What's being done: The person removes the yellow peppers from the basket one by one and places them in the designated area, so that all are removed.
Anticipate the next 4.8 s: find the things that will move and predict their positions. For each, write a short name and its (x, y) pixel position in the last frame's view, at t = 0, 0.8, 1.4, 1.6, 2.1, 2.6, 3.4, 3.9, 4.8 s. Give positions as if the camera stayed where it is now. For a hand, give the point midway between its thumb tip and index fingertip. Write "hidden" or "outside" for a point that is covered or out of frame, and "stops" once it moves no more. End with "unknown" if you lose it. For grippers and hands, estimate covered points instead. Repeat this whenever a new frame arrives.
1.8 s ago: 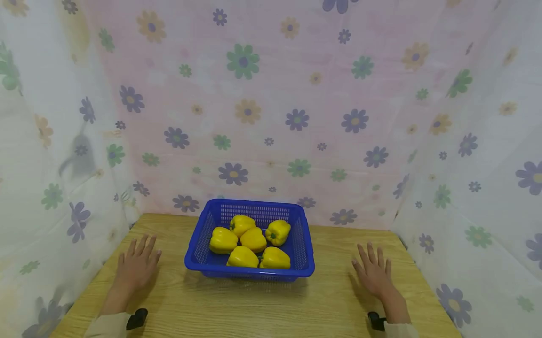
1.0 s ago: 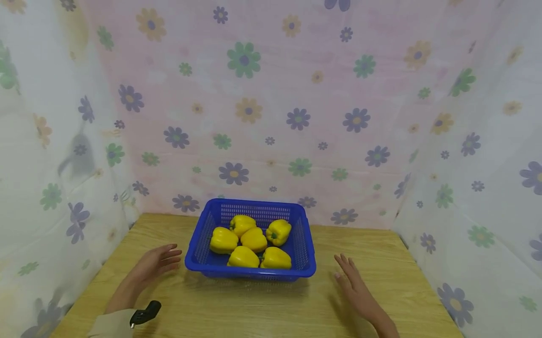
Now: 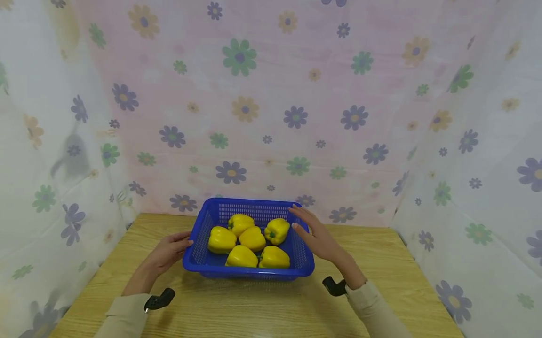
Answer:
yellow bell pepper: (277, 231) (277, 231) (273, 231) (273, 229) (273, 231) (273, 232) (273, 231) (274, 230) (274, 215)
right hand: (296, 219) (282, 219) (278, 230) (275, 225) (274, 224) (274, 226) (276, 227) (277, 226) (280, 208)

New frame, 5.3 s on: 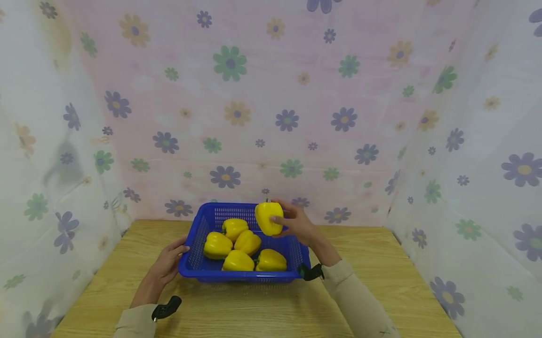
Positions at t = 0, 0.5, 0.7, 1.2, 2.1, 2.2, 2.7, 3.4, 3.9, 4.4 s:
yellow bell pepper: (269, 219) (280, 224) (286, 225) (299, 231) (318, 238) (319, 238) (318, 244) (316, 244) (315, 238) (315, 236)
right hand: (276, 210) (287, 215) (294, 217) (310, 224) (330, 231) (331, 232) (328, 238) (324, 238) (323, 232) (322, 229)

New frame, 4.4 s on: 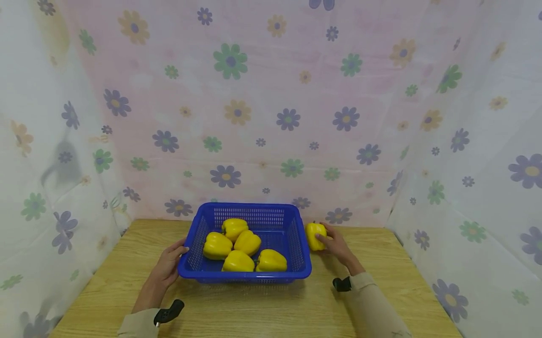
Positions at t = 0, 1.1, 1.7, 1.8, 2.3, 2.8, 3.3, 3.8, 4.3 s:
right hand: (323, 230) (326, 231) (332, 228) (332, 227) (319, 221) (287, 215) (271, 239) (269, 253) (268, 259)

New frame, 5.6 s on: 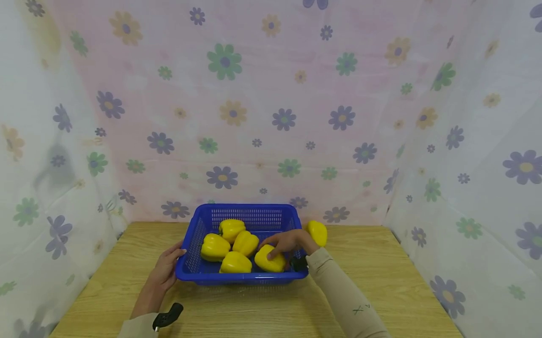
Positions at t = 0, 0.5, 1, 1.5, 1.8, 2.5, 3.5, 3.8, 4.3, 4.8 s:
yellow bell pepper: (270, 259) (269, 259) (266, 258) (268, 250) (270, 245) (274, 247) (306, 256) (316, 260) (330, 263) (338, 259)
right hand: (267, 256) (267, 258) (264, 255) (266, 246) (268, 241) (277, 241) (316, 250) (326, 254) (339, 255) (348, 253)

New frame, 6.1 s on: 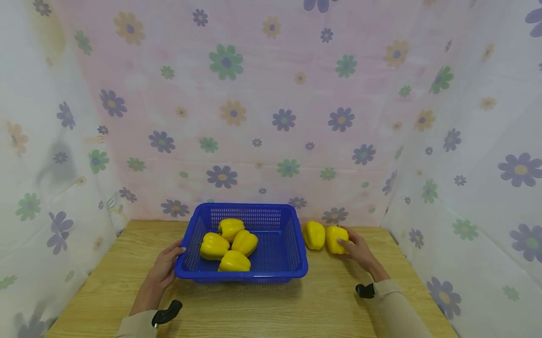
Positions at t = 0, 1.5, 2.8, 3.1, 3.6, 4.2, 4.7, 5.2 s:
right hand: (345, 234) (348, 227) (287, 217) (276, 213) (267, 211) (261, 235) (256, 242) (254, 242)

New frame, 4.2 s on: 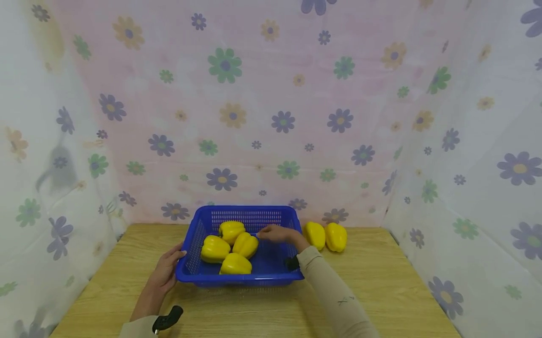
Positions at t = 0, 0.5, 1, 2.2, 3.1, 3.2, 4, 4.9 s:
yellow bell pepper: (246, 246) (246, 246) (245, 246) (247, 242) (253, 245) (254, 245) stops

